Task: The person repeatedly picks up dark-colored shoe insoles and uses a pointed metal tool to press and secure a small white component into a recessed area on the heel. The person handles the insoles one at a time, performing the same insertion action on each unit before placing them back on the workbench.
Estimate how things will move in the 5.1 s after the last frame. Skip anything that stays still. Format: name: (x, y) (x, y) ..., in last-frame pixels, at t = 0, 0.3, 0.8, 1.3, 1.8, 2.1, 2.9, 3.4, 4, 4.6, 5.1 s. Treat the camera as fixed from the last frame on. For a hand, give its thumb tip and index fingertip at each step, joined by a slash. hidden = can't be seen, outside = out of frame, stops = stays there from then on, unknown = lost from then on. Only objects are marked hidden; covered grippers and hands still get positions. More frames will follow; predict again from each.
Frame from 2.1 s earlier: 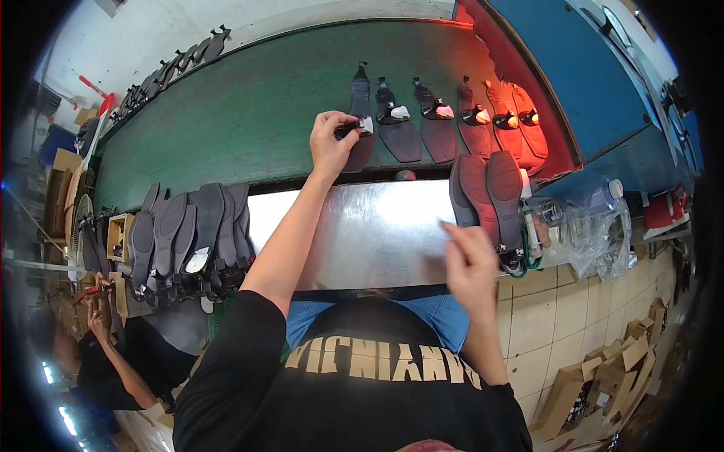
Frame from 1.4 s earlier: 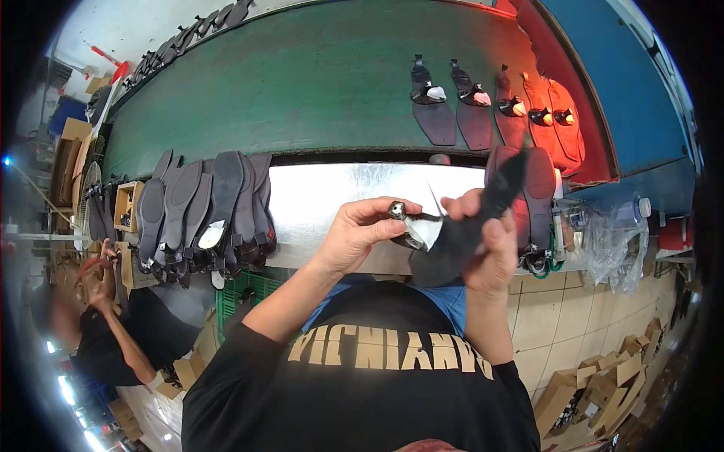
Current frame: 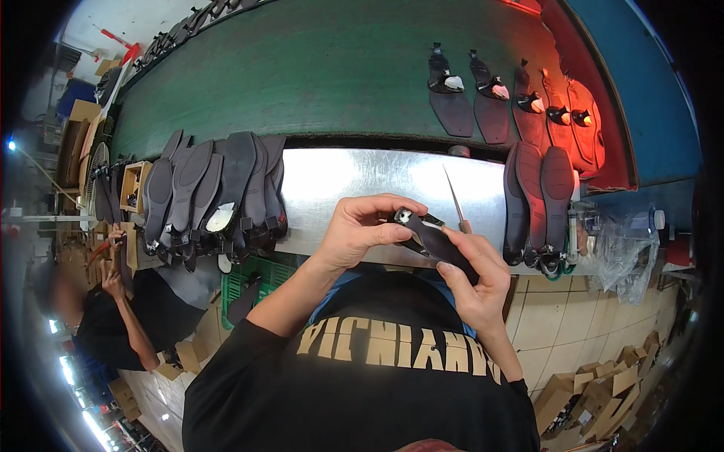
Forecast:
pointed metal awl with wooden handle: (458, 209) (458, 209) (458, 209) (458, 209) (458, 209) (458, 209) (458, 209) (458, 209) (458, 209) (410, 237) (414, 230)
dark shoe sole: (443, 249) (444, 253) (453, 259) (446, 254) (447, 260) (444, 262) (452, 260) (447, 269) (445, 195) (422, 186) (440, 173)
black heel with white patch: (408, 224) (414, 233) (416, 242) (419, 236) (414, 234) (416, 230) (409, 243) (405, 256) (332, 210) (377, 224) (387, 226)
left hand: (405, 237)/(414, 210) (405, 245)/(419, 218) (391, 247)/(419, 234) (399, 241)/(423, 216) (401, 243)/(421, 216) (404, 238)/(424, 215) (406, 232)/(426, 221) (412, 246)/(420, 247) (339, 187)/(351, 173) (375, 205)/(392, 203) (385, 198)/(396, 203)
right hand: (445, 266)/(449, 231) (442, 269)/(445, 233) (440, 269)/(443, 237) (439, 259)/(440, 234) (427, 268)/(428, 253) (423, 267)/(430, 253) (440, 253)/(450, 249) (431, 259)/(438, 253) (492, 210)/(511, 187) (423, 255)/(419, 221) (422, 252)/(421, 222)

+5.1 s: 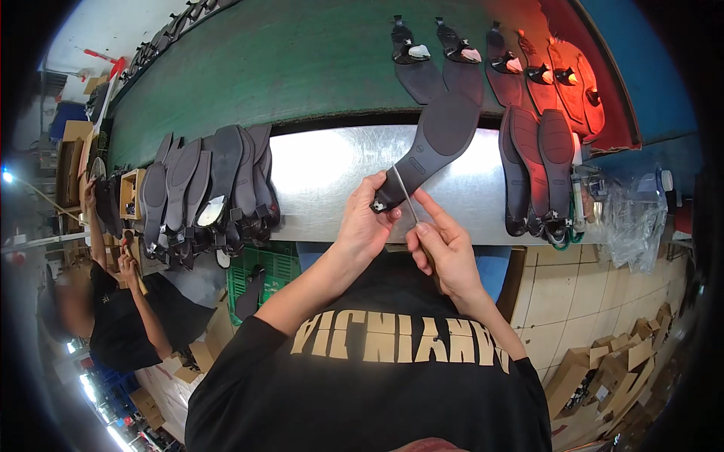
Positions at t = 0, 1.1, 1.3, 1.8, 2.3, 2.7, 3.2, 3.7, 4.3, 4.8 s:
pointed metal awl with wooden handle: (409, 206) (420, 199) (429, 196) (419, 200) (380, 239) (387, 215) (384, 206) (414, 183) (580, 173) (509, 175)
dark shoe sole: (432, 145) (441, 152) (439, 154) (453, 167) (440, 197) (341, 124) (362, 120) (374, 108) (570, 140) (564, 150)
black heel with white patch: (381, 203) (383, 206) (381, 201) (370, 205) (343, 232) (372, 231) (369, 211) (383, 182) (574, 198) (581, 213)
left hand: (377, 175)/(389, 180) (387, 180)/(397, 185) (378, 166)/(395, 174) (338, 158)/(386, 188) (290, 176)/(366, 206) (333, 166)/(380, 185) (336, 140)/(383, 173) (347, 116)/(400, 141) (394, 89)/(395, 85) (405, 71)/(394, 56)
right hand: (420, 228)/(416, 196) (431, 223)/(426, 192) (436, 220)/(426, 190) (423, 216)/(410, 199) (410, 251)/(401, 243) (420, 233)/(414, 220) (406, 228)/(410, 227) (409, 208)/(413, 191) (571, 198)/(578, 185) (513, 192)/(511, 176)

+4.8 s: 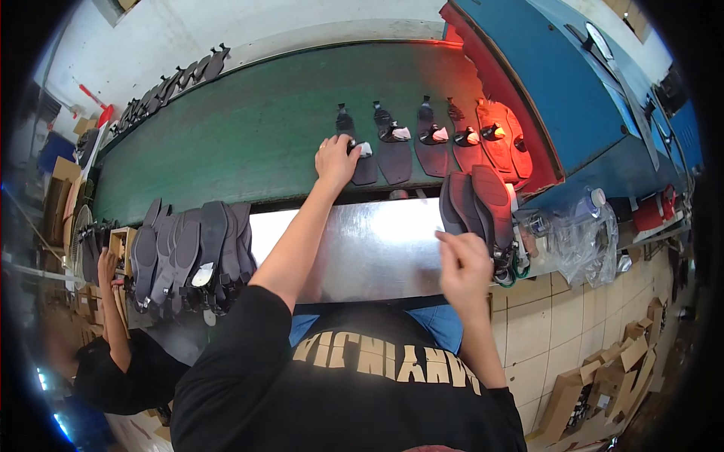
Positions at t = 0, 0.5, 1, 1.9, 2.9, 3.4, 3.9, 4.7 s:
pointed metal awl with wooden handle: (441, 234) (416, 240) (419, 234) stops
dark shoe sole: (360, 159) (363, 134) (449, 259) (395, 268) (396, 269) (398, 279) stops
black heel with white patch: (358, 148) (354, 134) (379, 246) (358, 252) (361, 253) (366, 265) (369, 271) (370, 260)
left hand: (360, 152)/(351, 138) (356, 142)/(350, 132) (365, 248)/(372, 229) (357, 261)/(362, 236) (360, 264)/(366, 239) (354, 275)/(369, 252) (348, 278)/(371, 262) (356, 269)/(373, 243)
right hand: (448, 247)/(445, 234) (420, 235)/(425, 219) (439, 264)/(461, 236) (393, 288)/(399, 256) (400, 282)/(396, 252) (398, 288)/(395, 258) (395, 288)/(390, 262) (391, 282)/(386, 272)

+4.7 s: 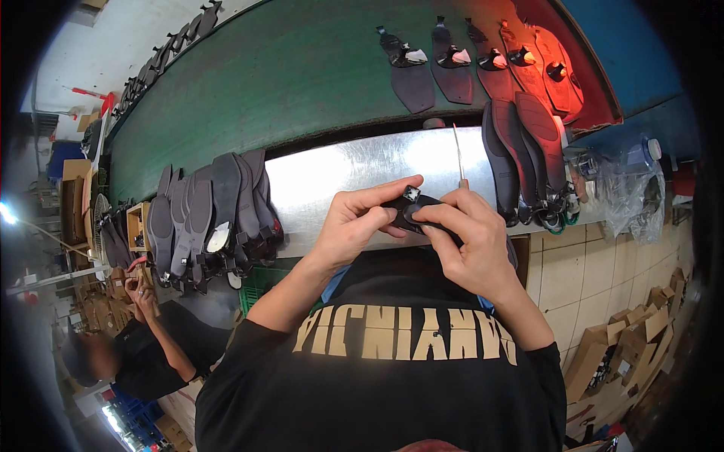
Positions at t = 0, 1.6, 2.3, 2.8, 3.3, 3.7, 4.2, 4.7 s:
pointed metal awl with wooden handle: (460, 164) (460, 164) (460, 164) (460, 164) (456, 143) (431, 171) (397, 208) (412, 203)
dark shoe sole: (441, 223) (433, 223) (432, 231) (475, 236) (371, 147) (392, 149) (421, 151) (439, 153)
black heel with white patch: (408, 202) (398, 210) (394, 224) (350, 202) (315, 185) (342, 191) (378, 196) (383, 204)
left hand: (391, 213)/(410, 181) (392, 197)/(413, 186) (402, 213)/(411, 208) (379, 205)/(380, 207) (307, 173)/(319, 161) (339, 172)/(362, 179) (370, 166)/(385, 170) (379, 172)/(390, 177)
right hand: (434, 228)/(428, 216) (434, 218)/(440, 208) (430, 226)/(434, 215) (410, 221)/(411, 217) (434, 177)/(447, 153) (458, 184)/(452, 165) (411, 227)/(414, 180) (421, 225)/(417, 186)

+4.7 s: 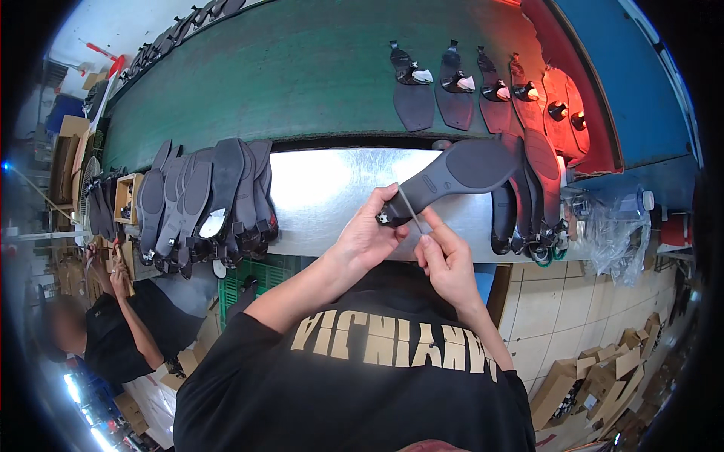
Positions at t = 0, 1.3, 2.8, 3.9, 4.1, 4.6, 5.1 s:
pointed metal awl with wooden handle: (415, 219) (433, 227) (396, 213) (519, 188) (543, 208) (618, 290) hidden
dark shoe sole: (450, 175) (450, 203) (398, 150) (518, 169) (522, 173) (527, 178) (527, 178)
black heel with white patch: (388, 216) (381, 217) (383, 223) (509, 206) (527, 218) (542, 232) (542, 232)
black heel with white patch: (415, 77) (415, 77) (415, 77) (415, 77) (415, 77) (415, 77) (402, 89)
left hand: (390, 184)/(398, 191) (346, 161)/(395, 204) (357, 160)/(399, 181) (473, 194)/(483, 179) (499, 223)/(508, 204) (391, 81)/(383, 69) (398, 92)/(389, 80)
right hand: (422, 242)/(424, 204) (428, 236)/(414, 219) (414, 234)/(416, 235) (511, 211)/(521, 202) (525, 213)/(537, 210) (616, 278)/(589, 281) unknown

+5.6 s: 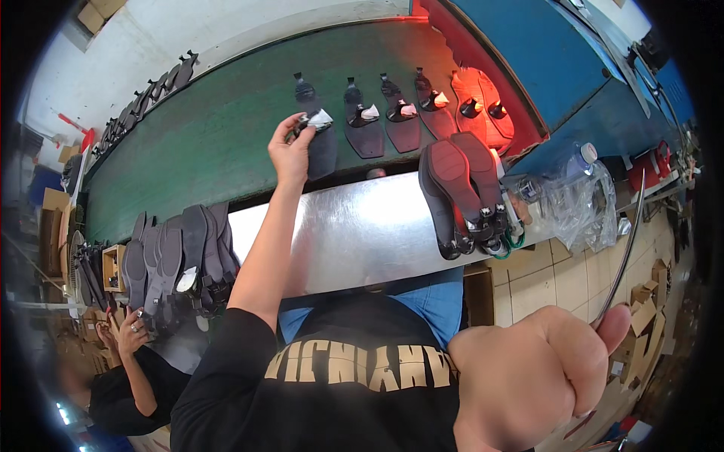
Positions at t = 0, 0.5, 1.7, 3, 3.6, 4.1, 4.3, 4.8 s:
pointed metal awl with wooden handle: (628, 249) (400, 193) (399, 221) stops
dark shoe sole: (317, 136) (320, 213) (366, 258) (377, 269) stops
black heel with white patch: (313, 121) (316, 203) (327, 248) (339, 256) (344, 262) (352, 251) stops
left hand: (311, 127)/(303, 115) (316, 208)/(312, 186) (333, 255)/(336, 231) (330, 269)/(344, 249) (332, 270)/(351, 250) (342, 261)/(356, 233) (343, 265)/(357, 236) (344, 258)/(357, 234)
right hand: (641, 292)/(595, 403) (402, 210)/(402, 189) (374, 279)/(374, 245) (374, 281)/(368, 249) (371, 281)/(364, 248) (372, 275)/(368, 264) (370, 282)/(368, 269) (365, 281)/(368, 267)

